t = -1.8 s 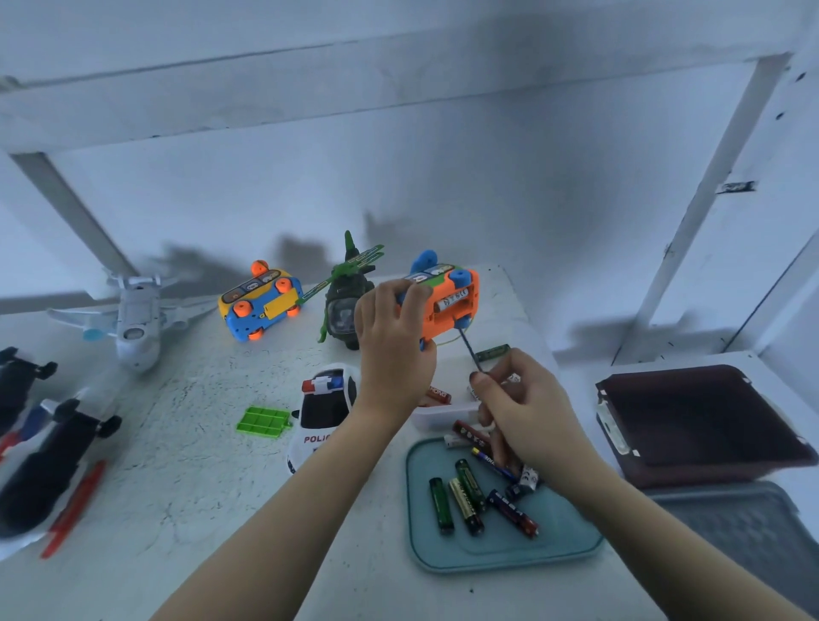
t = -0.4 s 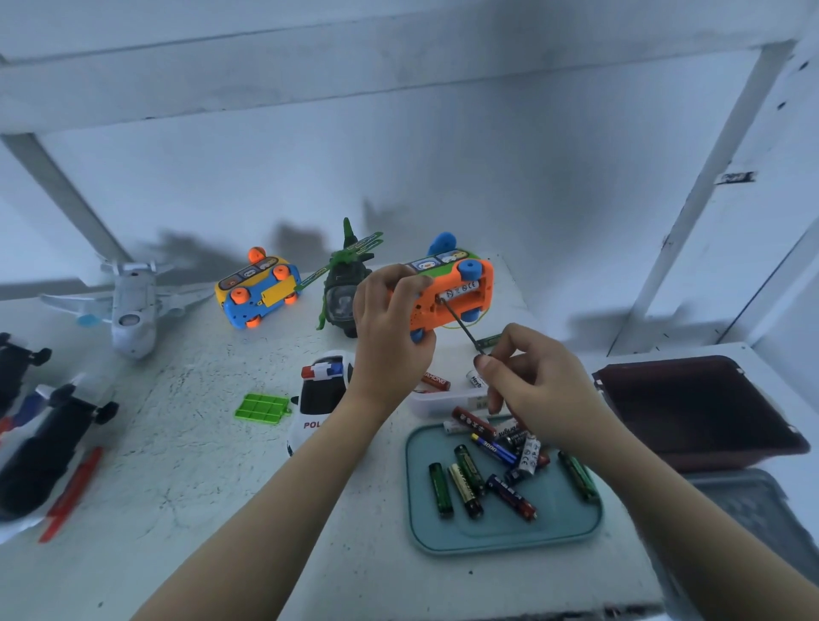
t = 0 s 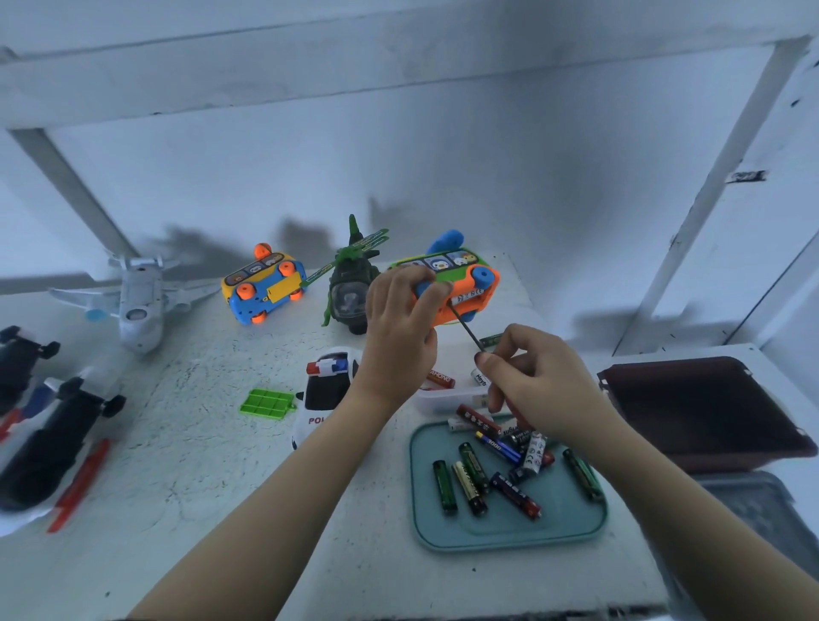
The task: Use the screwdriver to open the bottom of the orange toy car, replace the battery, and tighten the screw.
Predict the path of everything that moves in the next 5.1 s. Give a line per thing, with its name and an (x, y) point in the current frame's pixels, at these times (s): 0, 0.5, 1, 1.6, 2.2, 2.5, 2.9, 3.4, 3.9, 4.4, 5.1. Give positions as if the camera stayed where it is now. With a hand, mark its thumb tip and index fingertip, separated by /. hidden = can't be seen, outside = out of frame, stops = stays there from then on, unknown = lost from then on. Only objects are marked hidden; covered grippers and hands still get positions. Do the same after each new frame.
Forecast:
orange toy car: (454, 284) (460, 287) (460, 296) (441, 297) (386, 276) (339, 318) (274, 408) (234, 503) (210, 519) (197, 527) (195, 523)
red-handled screwdriver: (495, 368) (501, 375) (497, 372) (505, 399) (445, 441) (398, 485) (310, 485) stops
white battery: (468, 294) (468, 299) (468, 301) (470, 334) hidden hidden hidden hidden hidden hidden hidden
green battery: (444, 487) (444, 487) (444, 487) (444, 487) (444, 487) (437, 480) (429, 472) (418, 461) (250, 489) (187, 534) (207, 523)
left hand: (422, 317)/(442, 283) (421, 314)/(443, 287) (423, 329)/(438, 284) (410, 330)/(426, 290) (388, 308)/(347, 266) (349, 352)/(302, 297) (264, 425)/(232, 369) (230, 531)/(200, 459) (198, 561)/(177, 476) (198, 567)/(174, 492) (191, 567)/(171, 490)
right hand: (478, 351)/(497, 370) (488, 363)/(509, 382) (481, 356)/(496, 374) (494, 384)/(500, 408) (428, 434)/(458, 444) (381, 451)/(424, 460) (421, 440)/(435, 441) (409, 460)/(410, 446) (269, 468)/(259, 465) (191, 522)/(213, 504) (217, 537)/(238, 529)

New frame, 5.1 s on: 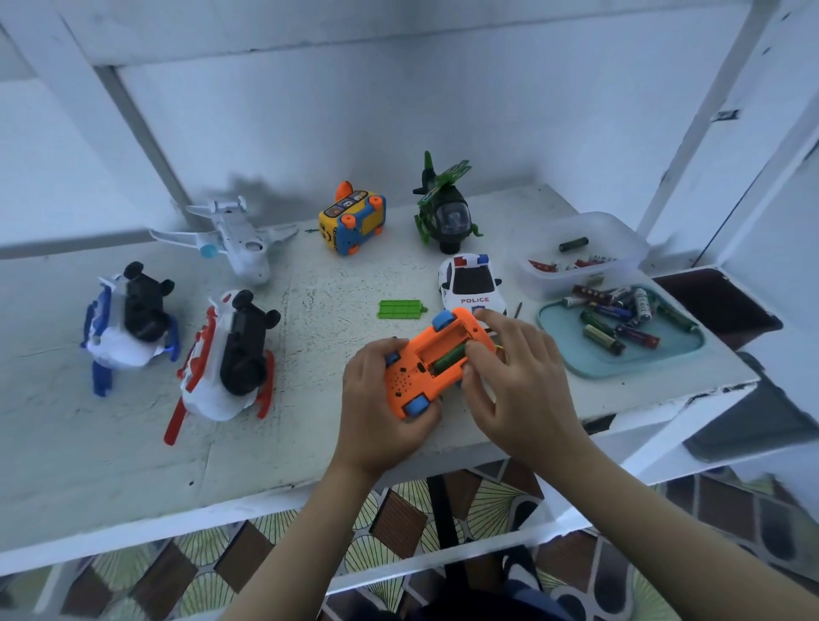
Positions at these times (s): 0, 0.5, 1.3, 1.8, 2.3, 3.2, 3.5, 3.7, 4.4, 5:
orange toy car: (433, 364) (441, 363) (447, 365) (431, 371) (417, 374) (422, 368) (429, 367) (427, 368) (428, 370) (375, 350)
green battery: (449, 359) (455, 360) (460, 361) (446, 364) (448, 360) (451, 352) (463, 352) (461, 354) (461, 356) (386, 334)
gold and black battery: (603, 339) (583, 330) (550, 313) (445, 326) (442, 334) (437, 347) (447, 346) (447, 346) (448, 347) (372, 329)
left hand: (436, 395)/(406, 343) (434, 394)/(412, 341) (442, 397)/(415, 343) (439, 394)/(413, 340) (439, 393)/(412, 343) (439, 386)/(405, 347) (439, 396)/(407, 354) (438, 397)/(407, 354) (439, 397)/(407, 354) (401, 374)/(344, 351)
right hand: (471, 359)/(473, 360) (568, 334)/(574, 313) (566, 310)/(559, 305) (445, 336)/(442, 319) (437, 365)/(434, 360) (437, 384)/(425, 361) (428, 344)/(454, 282) (422, 350)/(444, 304) (422, 355)/(438, 308) (403, 357)/(409, 340)

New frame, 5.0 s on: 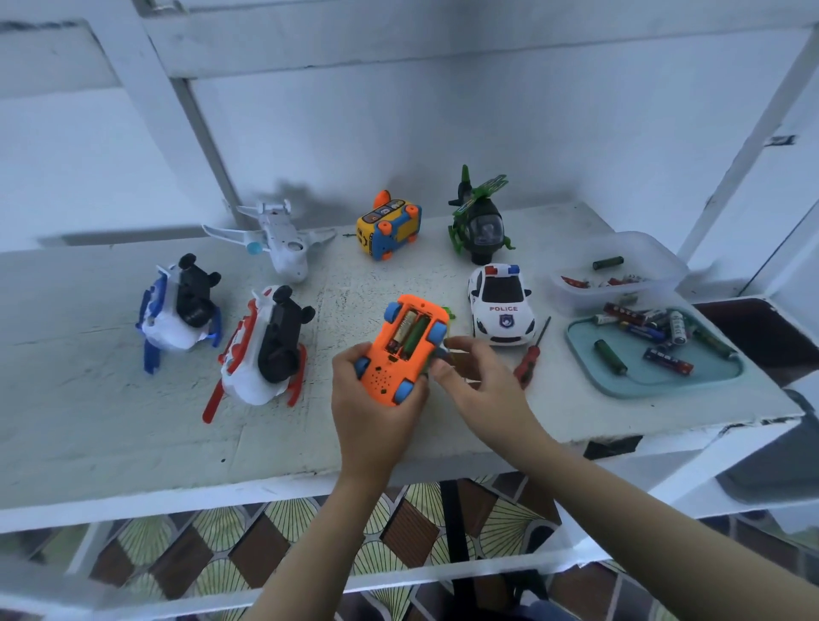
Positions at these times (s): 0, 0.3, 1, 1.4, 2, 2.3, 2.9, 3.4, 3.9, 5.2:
orange toy car: (403, 350) (380, 344) (372, 320) stops
green battery cover: (449, 314) (449, 314) (413, 310) (411, 301) (389, 268) (358, 293) (347, 296) (340, 299) (346, 300) (351, 302)
green battery: (415, 335) (385, 321) (374, 300) (369, 301) (374, 302) hidden hidden hidden hidden hidden
gold and black battery: (402, 330) (371, 322) (361, 301) (355, 304) (360, 305) (358, 307) hidden hidden hidden hidden
left hand: (427, 375)/(374, 348) (415, 380)/(355, 336) (409, 357)/(345, 304) (411, 358)/(340, 303) (406, 359)/(341, 310) (405, 357)/(339, 312) (402, 357)/(340, 314) (401, 356)/(337, 315) (403, 360)/(342, 314) (406, 360)/(363, 319)
right hand: (430, 358)/(437, 342) (395, 340)/(398, 317) (426, 311)/(442, 313) (425, 289)/(428, 291) (417, 273)/(416, 276) (390, 296)/(396, 290) (380, 297)/(390, 294) (378, 299)/(392, 296) (380, 297)/(400, 291) (373, 321)/(397, 315)

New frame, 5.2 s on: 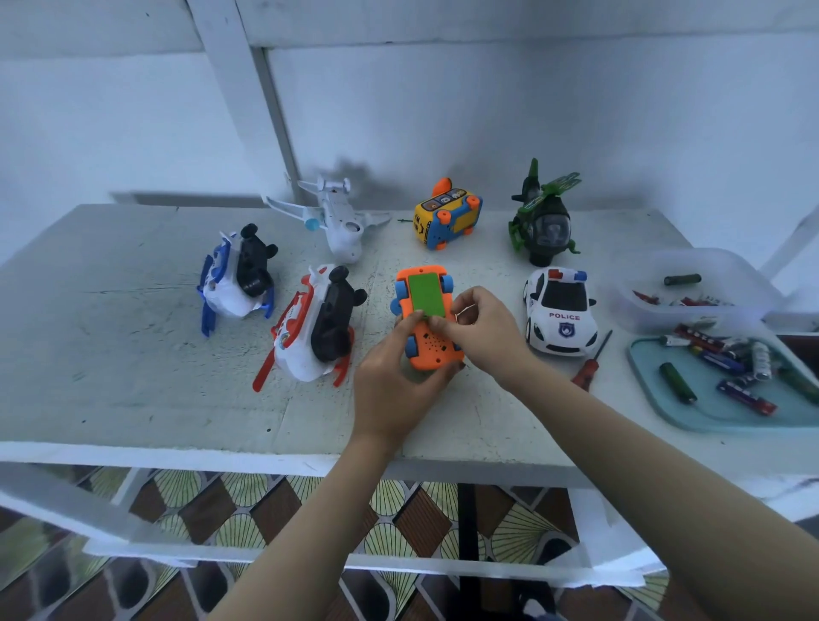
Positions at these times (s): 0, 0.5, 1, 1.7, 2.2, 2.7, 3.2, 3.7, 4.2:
orange toy car: (427, 319) (426, 318) (428, 317) (433, 320) (440, 326) stops
red-handled screwdriver: (590, 368) (590, 368) (590, 368) (593, 372) (640, 322) (508, 314) (481, 307) (470, 308) (457, 287)
green battery cover: (426, 294) (424, 294) (426, 295) (430, 299) (439, 304) stops
left hand: (460, 358)/(419, 310) (457, 356)/(420, 312) (459, 357)/(419, 314) (461, 363)/(423, 318) (466, 372)/(430, 323) (469, 375)/(432, 327) stops
right hand: (428, 313)/(453, 310) (427, 314)/(449, 311) (444, 303)/(459, 316) (553, 368)/(591, 399) (628, 301)/(653, 306) (519, 277)/(519, 253) (493, 278)/(489, 250) (476, 286)/(468, 253) (437, 272)/(430, 237)

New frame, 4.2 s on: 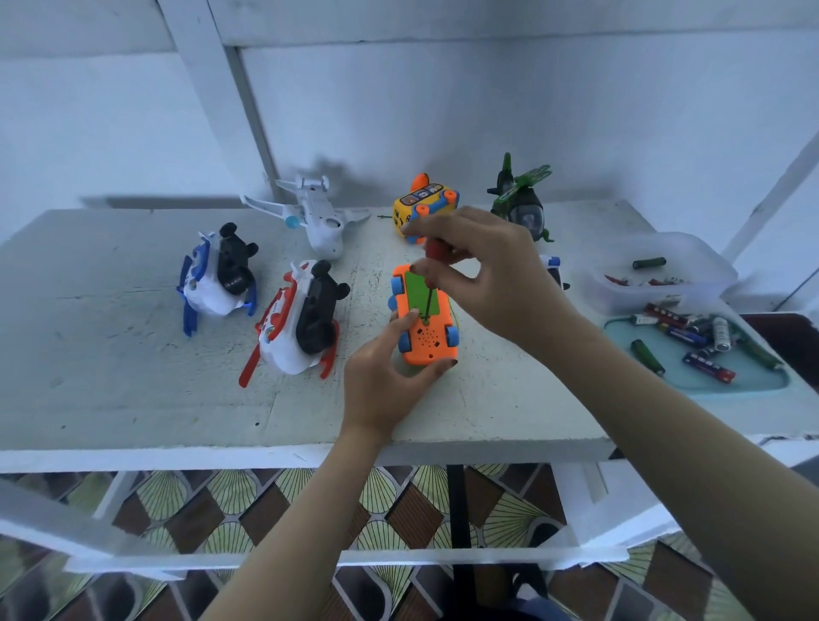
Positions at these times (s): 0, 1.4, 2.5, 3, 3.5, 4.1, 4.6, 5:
red-handled screwdriver: (435, 260) (433, 263) (441, 273) (434, 275) (440, 268) (441, 272) (439, 267) (452, 272)
right hand: (417, 255)/(408, 222) (422, 223)/(416, 173) (411, 242)/(408, 216) (418, 250)/(397, 229) (441, 229)/(440, 173) (418, 221)/(440, 236) (437, 225)/(418, 210) (429, 213)/(470, 242)

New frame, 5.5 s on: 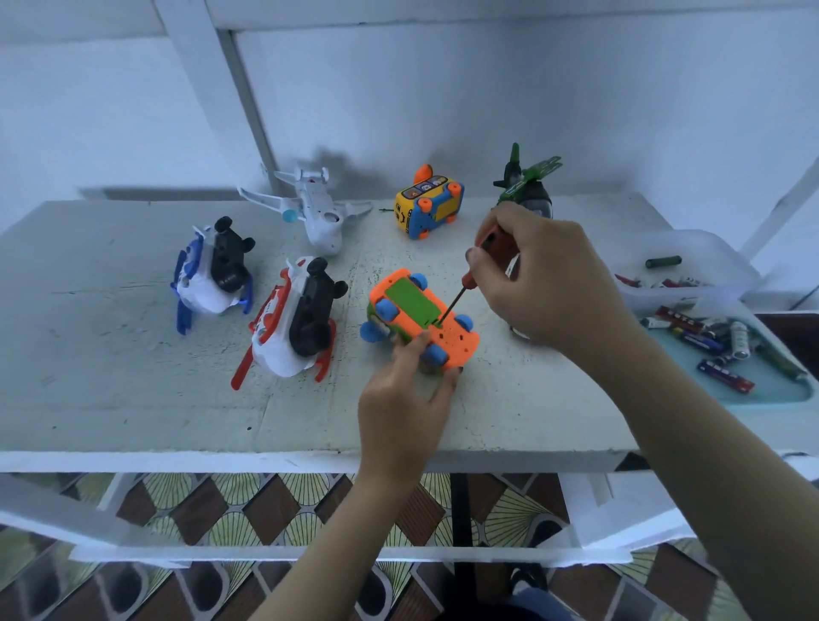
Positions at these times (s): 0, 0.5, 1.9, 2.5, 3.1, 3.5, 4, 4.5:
orange toy car: (422, 321) (422, 326) (434, 351) stops
red-handled screwdriver: (475, 274) (487, 271) (480, 268) (467, 268) (480, 268) (493, 268) (482, 276) (483, 272)
green battery cover: (412, 302) (408, 310) (420, 341) stops
left hand: (457, 367)/(428, 336) (418, 349)/(376, 272) (434, 373)/(409, 328) stops
right hand: (471, 247)/(482, 246) (484, 239)/(496, 245) (476, 200)/(498, 243) (439, 220)/(437, 207) (491, 209)/(475, 184) (513, 207)/(490, 194) (456, 227)/(485, 242) (498, 216)/(462, 188)

